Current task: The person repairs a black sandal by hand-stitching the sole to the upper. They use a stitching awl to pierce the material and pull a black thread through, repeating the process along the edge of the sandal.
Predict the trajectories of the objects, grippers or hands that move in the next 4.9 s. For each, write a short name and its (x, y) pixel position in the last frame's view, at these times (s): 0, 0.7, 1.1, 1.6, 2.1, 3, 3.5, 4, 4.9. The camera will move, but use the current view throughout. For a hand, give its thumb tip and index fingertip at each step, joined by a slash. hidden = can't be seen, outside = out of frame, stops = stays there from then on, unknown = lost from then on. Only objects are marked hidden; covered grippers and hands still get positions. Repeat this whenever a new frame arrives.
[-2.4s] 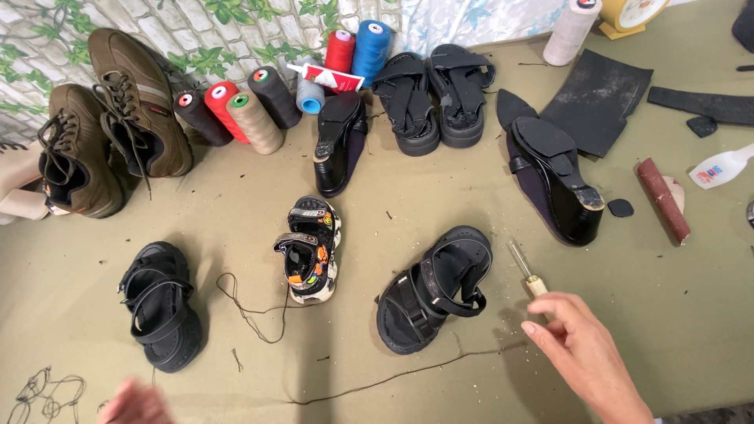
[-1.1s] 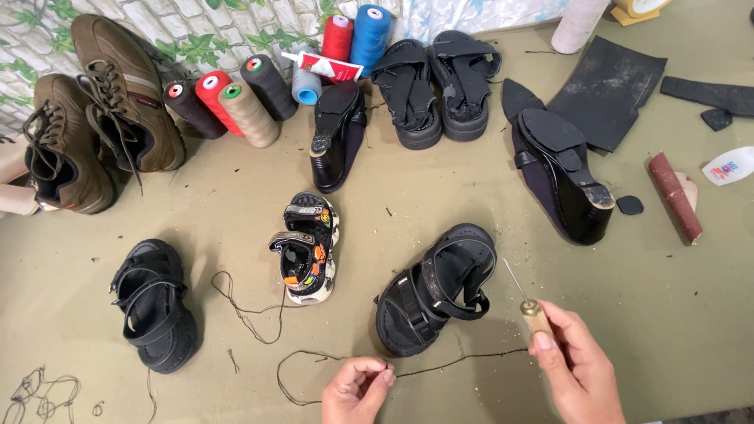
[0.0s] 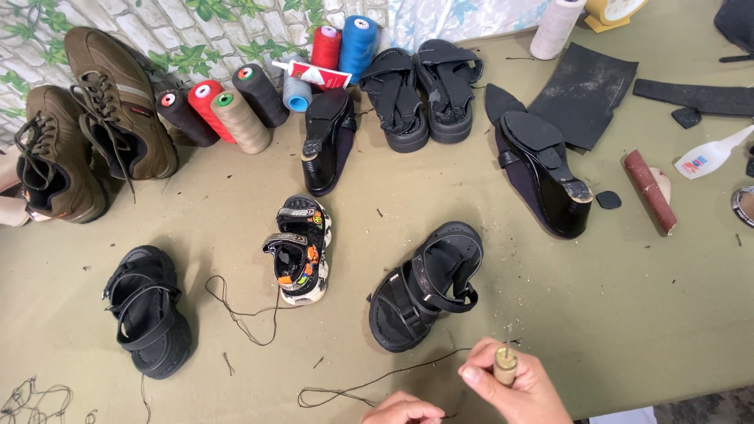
wooden-handled stitching awl: (505, 363) (482, 383) (478, 393) (491, 370) (487, 384) (486, 391) (488, 370) (478, 366) (481, 366)
long black thread: (365, 384) (369, 381) (366, 386) (372, 391) (361, 383) (373, 372) (374, 368) (380, 377) (384, 375)
left hand: (437, 422)/(445, 417) (430, 410)/(432, 396) (444, 397)/(443, 387) (459, 400)/(462, 398) (442, 370)/(446, 363) unknown
right hand: (464, 374)/(464, 381) (456, 392)/(464, 396) (450, 396)/(450, 394) (456, 378)/(458, 383) (448, 377)/(452, 380) (456, 374)/(455, 392) (448, 379)/(456, 386) (444, 379)/(448, 390) (445, 376)/(446, 385)

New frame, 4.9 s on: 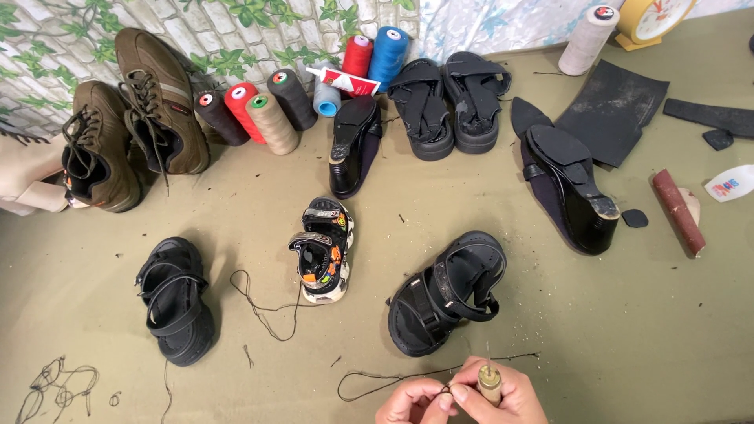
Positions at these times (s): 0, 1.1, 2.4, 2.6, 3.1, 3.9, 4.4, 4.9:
wooden-handled stitching awl: (489, 380) (489, 400) (496, 405) (497, 396) (501, 379) (498, 402) (511, 414) (505, 412)
left hand: (452, 391)/(450, 391) (451, 392)/(449, 390) (458, 394)/(462, 388) (463, 395)/(464, 391) stops
right hand: (452, 387)/(453, 396) (453, 394)/(459, 396) (469, 386)/(462, 394) (475, 389)/(472, 392) (472, 388)/(478, 394) (467, 389)/(473, 395) (476, 402)/(470, 407) (471, 393)/(465, 394)

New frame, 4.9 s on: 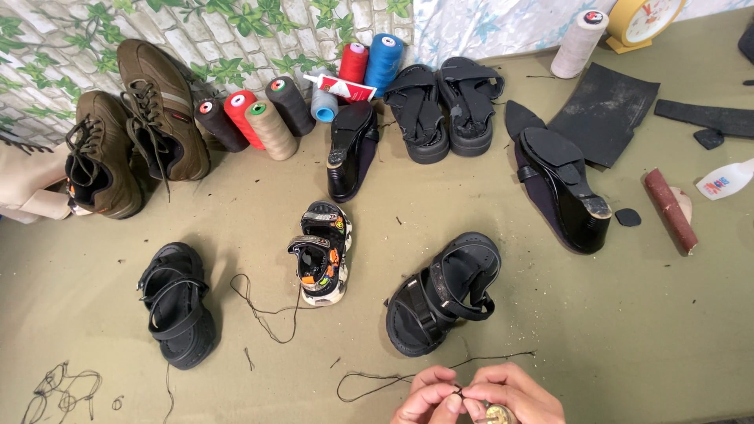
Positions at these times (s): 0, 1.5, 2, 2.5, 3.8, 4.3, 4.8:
wooden-handled stitching awl: (496, 415) (504, 394) (504, 394) (505, 400) (514, 409) stops
long black thread: (392, 382) (378, 386) (371, 391) (359, 393) (397, 377) stops
left hand: (458, 396)/(461, 396) (451, 398)/(457, 392) (444, 395)/(448, 392) (432, 393)/(441, 390) (454, 395)/(461, 392) (481, 405)/(479, 388) (476, 400)/(478, 414)
right hand: (463, 397)/(457, 397) (465, 401)/(450, 365) (464, 403)/(462, 409) (465, 403)/(466, 413) (474, 399)/(476, 407) stops

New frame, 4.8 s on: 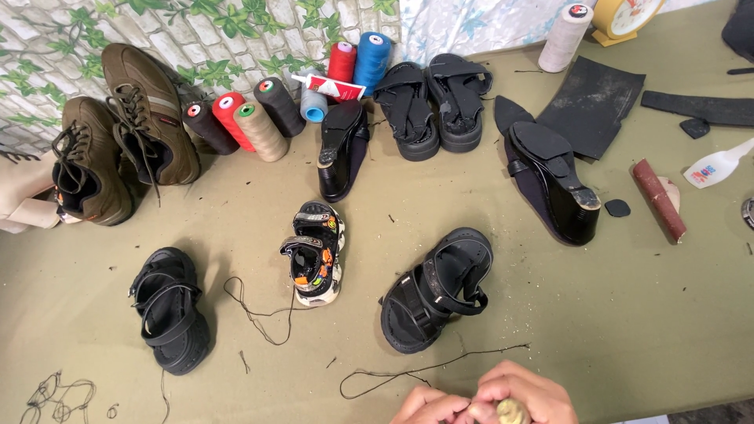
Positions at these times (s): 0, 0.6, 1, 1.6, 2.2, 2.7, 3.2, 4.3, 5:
left hand: (471, 398)/(473, 413) (459, 393)/(461, 393) (457, 398)/(444, 392) (460, 399)/(460, 396) unknown
right hand: (471, 397)/(473, 411) (464, 395)/(464, 404) (466, 397)/(472, 411) (470, 396)/(472, 409) (471, 390)/(473, 400) (472, 385)/(476, 396) (472, 385)/(476, 394) (478, 382)/(472, 386) (489, 376)/(488, 386)

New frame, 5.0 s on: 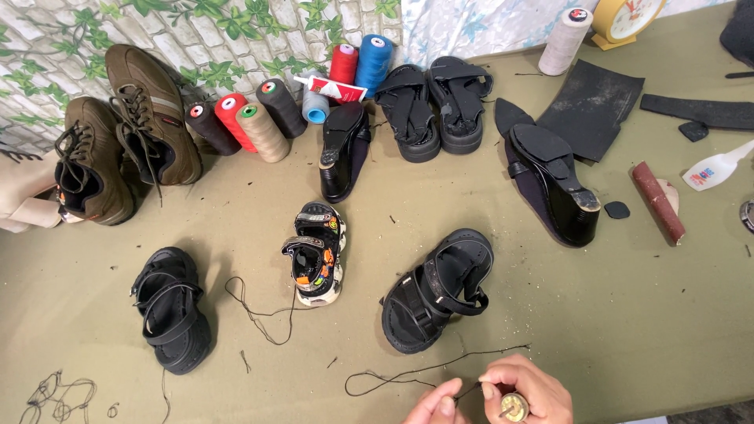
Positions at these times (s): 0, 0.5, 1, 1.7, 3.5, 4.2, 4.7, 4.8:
wooden-handled stitching awl: (512, 408) (508, 388) (491, 390) (497, 409) (599, 323) (551, 343) (553, 362) (532, 377)
long black thread: (397, 376) (396, 376) (396, 378) (404, 373) (404, 373) (421, 347) (396, 338) (396, 338)
right hand: (484, 375)/(483, 386) (474, 389)/(461, 378) (458, 411)/(447, 375) (464, 421)/(459, 407) (556, 326)/(559, 319) (533, 354)/(536, 350) (530, 368)/(533, 355) (514, 382)/(513, 355)

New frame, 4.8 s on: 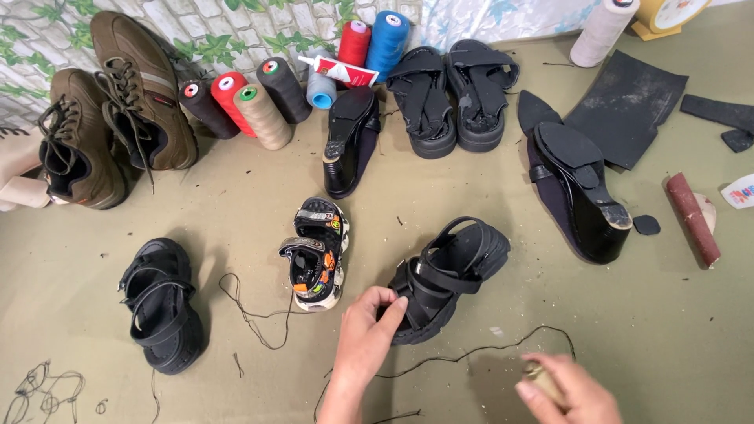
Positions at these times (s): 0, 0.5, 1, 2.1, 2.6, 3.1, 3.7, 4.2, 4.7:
wooden-handled stitching awl: (540, 379) (451, 355) (447, 361) (456, 358) (465, 355) (465, 350) (457, 344) (460, 351) (467, 352)
black strappy sandal: (444, 280) (444, 273) (436, 279) (439, 274) (451, 271) (448, 268) (446, 261) (448, 266) (452, 273)
left hand: (401, 301)/(399, 311) (399, 296)/(401, 301) (409, 314)/(407, 312) (402, 335)/(408, 303) (420, 336)/(414, 302) (427, 334)/(389, 284) (395, 294)/(392, 283) (409, 291)/(403, 275) (412, 295)/(404, 274)
right hand: (520, 384)/(521, 354) (476, 387)/(452, 350) (471, 390)/(447, 354) (477, 387)/(457, 347) (495, 391)/(468, 347) (491, 385)/(467, 343) (479, 382)/(460, 340) (482, 384)/(463, 345) (484, 386)/(466, 343)

